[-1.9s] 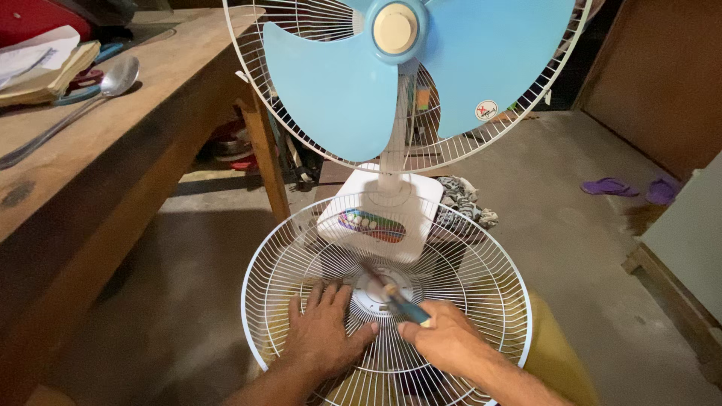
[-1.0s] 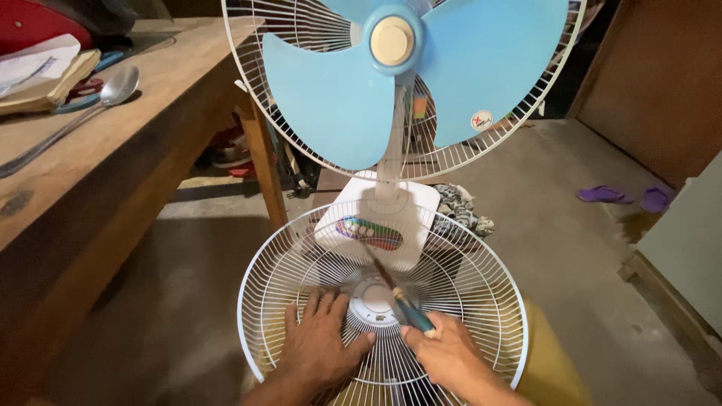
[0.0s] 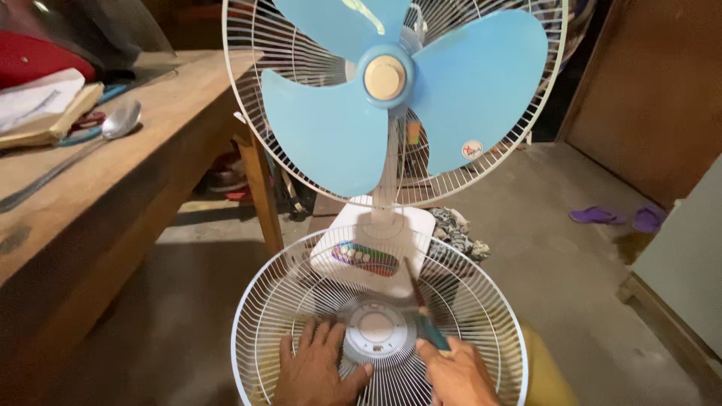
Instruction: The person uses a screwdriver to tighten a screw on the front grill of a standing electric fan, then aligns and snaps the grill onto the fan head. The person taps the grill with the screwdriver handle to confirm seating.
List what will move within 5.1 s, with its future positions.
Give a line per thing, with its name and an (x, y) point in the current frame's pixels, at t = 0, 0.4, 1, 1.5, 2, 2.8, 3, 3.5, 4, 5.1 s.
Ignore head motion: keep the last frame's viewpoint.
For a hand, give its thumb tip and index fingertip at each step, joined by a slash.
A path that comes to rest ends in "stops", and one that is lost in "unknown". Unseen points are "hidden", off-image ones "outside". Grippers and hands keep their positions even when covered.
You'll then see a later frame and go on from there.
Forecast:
screwdriver with green and yellow handle: (425, 316) (396, 334) (435, 317) (432, 317) (394, 346) (438, 319) (389, 337) (411, 325) (443, 313) (47, 154)
left hand: (369, 368)/(335, 325) (369, 371)/(336, 328) (368, 373)/(336, 328) (366, 371)/(334, 328) (366, 371)/(335, 322) (368, 367)/(334, 324) (370, 370)/(334, 325) (370, 372)/(336, 329) outside/(409, 358) outside/(432, 373)
right hand: (422, 344)/(433, 366) (406, 371)/(416, 373) (431, 350)/(438, 364) (430, 351)/(438, 371) (395, 369)/(404, 365) (426, 346)/(433, 360) (401, 373)/(409, 376) (417, 360)/(419, 367) (460, 353)/(469, 359) (109, 202)/(141, 168)

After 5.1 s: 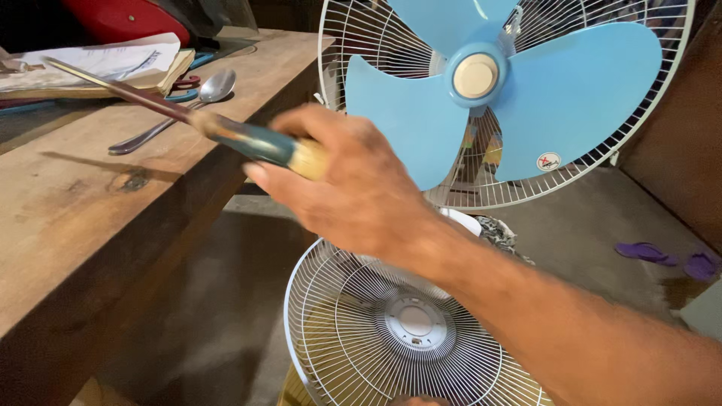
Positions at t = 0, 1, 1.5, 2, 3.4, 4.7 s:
screwdriver with green and yellow handle: (209, 124) (80, 146) (62, 154) (124, 144) stops
white wire front fan grill: (416, 321) (401, 357) (403, 348) (428, 331) (547, 194) (507, 242)
left hand: outside/(476, 380) (373, 326)/(351, 269) (366, 326)/(349, 269) (351, 305)/(331, 273) (346, 86)/(340, 148) (313, 189)/(313, 217)
right hand: (256, 173)/(274, 146) (109, 162)/(163, 90) (126, 183)/(167, 143) (358, 224)/(366, 173) outside outside

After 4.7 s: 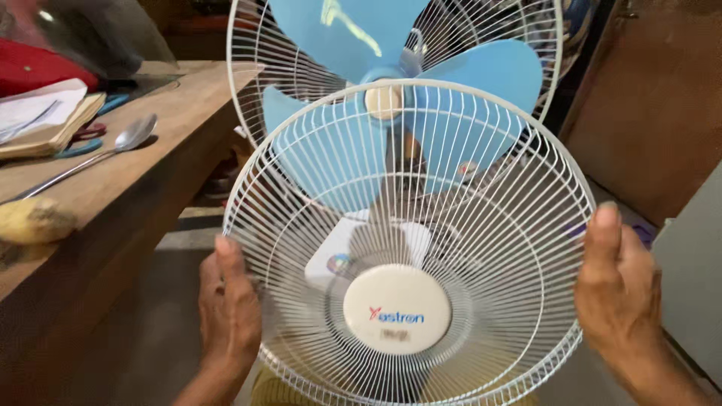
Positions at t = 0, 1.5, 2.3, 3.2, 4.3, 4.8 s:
white wire front fan grill: (406, 259) (397, 246) (386, 108) (386, 128) (387, 115) (373, 115)
electric fan with blue blades: (384, 138) (384, 138) (384, 138) (384, 138) (363, 155) (370, 157)
left hand: (220, 239)/(236, 260) (232, 261)/(246, 273) (204, 84)/(224, 120) (206, 94)/(224, 140) (230, 123)/(226, 170) (203, 103)/(214, 150)
right hand: (601, 215)/(587, 260) (559, 265)/(566, 256) (565, 108)/(563, 122) (555, 113)/(543, 161) (525, 62)/(511, 66) (527, 81)/(508, 123)

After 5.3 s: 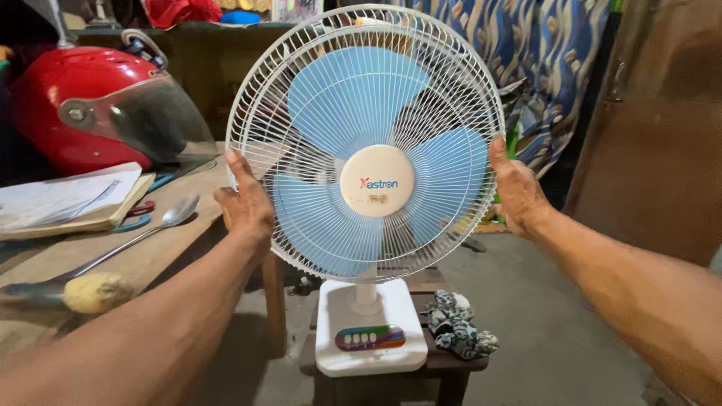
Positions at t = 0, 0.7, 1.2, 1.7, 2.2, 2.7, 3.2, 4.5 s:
white wire front fan grill: (371, 161) (374, 152) (391, 175) (388, 178) stops
left hand: (230, 152)/(230, 195) (226, 114)/(207, 158) (261, 153)/(236, 189) (263, 158)/(242, 191) (263, 159)/(247, 194) (265, 139)/(242, 165) (296, 98)/(248, 103) (326, 93)/(264, 92)
right hand: (499, 140)/(488, 160) (512, 130)/(492, 146) (517, 153)/(508, 159) (510, 163)/(508, 166) (514, 158)/(505, 163) (507, 104)/(510, 123) (489, 86)/(477, 101) (472, 65)/(492, 90)

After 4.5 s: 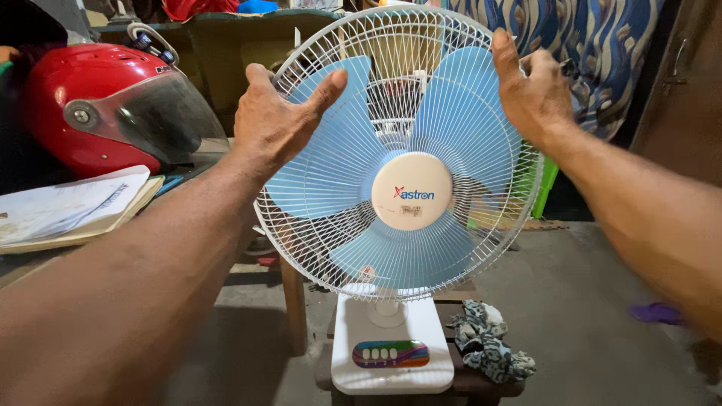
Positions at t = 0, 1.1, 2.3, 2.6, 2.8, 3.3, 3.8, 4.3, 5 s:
white wire front fan grill: (404, 173) (393, 177) (396, 177) (394, 178) (395, 178) (395, 180) (393, 183) stops
left hand: (340, 83)/(278, 86) (330, 103)/(304, 93) (350, 90)/(302, 72) (350, 91)/(305, 77) (352, 93)/(300, 76) (354, 91)/(298, 70) (354, 95)/(294, 70) (411, 99)/outside (425, 112)/(374, 17)
right hand: (500, 46)/(521, 73) (480, 42)/(512, 77) (486, 59)/(510, 83) (492, 70)/(501, 95) (492, 70)/(503, 91) (485, 68)/(503, 93) (485, 72)/(497, 94) (486, 69)/(498, 94) (468, 110)/(506, 48)

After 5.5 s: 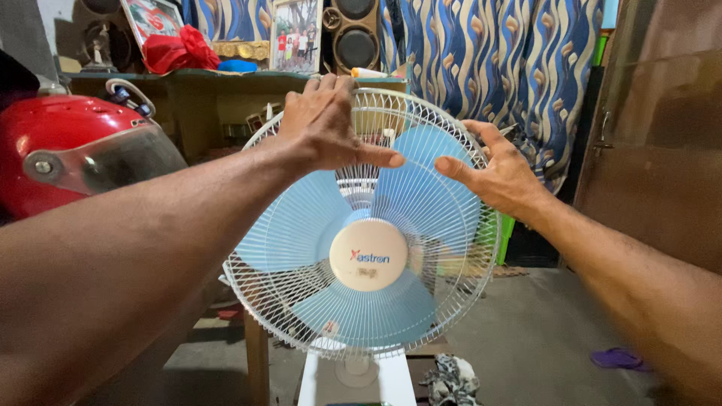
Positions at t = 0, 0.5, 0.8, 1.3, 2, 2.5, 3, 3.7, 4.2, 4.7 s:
left hand: (395, 175)/(350, 92) (376, 153)/(314, 63) (342, 156)/(269, 93) (336, 154)/(293, 120) (336, 152)/(288, 114) (340, 153)/(299, 132) (337, 149)/(293, 123) (332, 156)/(281, 121) (323, 167)/(283, 144) (320, 168)/(275, 136)
right hand: (444, 168)/(469, 130) (440, 162)/(473, 134) (442, 162)/(475, 135) (445, 154)/(476, 134) (449, 158)/(478, 139) (460, 165)/(481, 150) (461, 166)/(482, 151) (453, 164)/(464, 153) (450, 164)/(463, 148) (453, 169)/(470, 147)

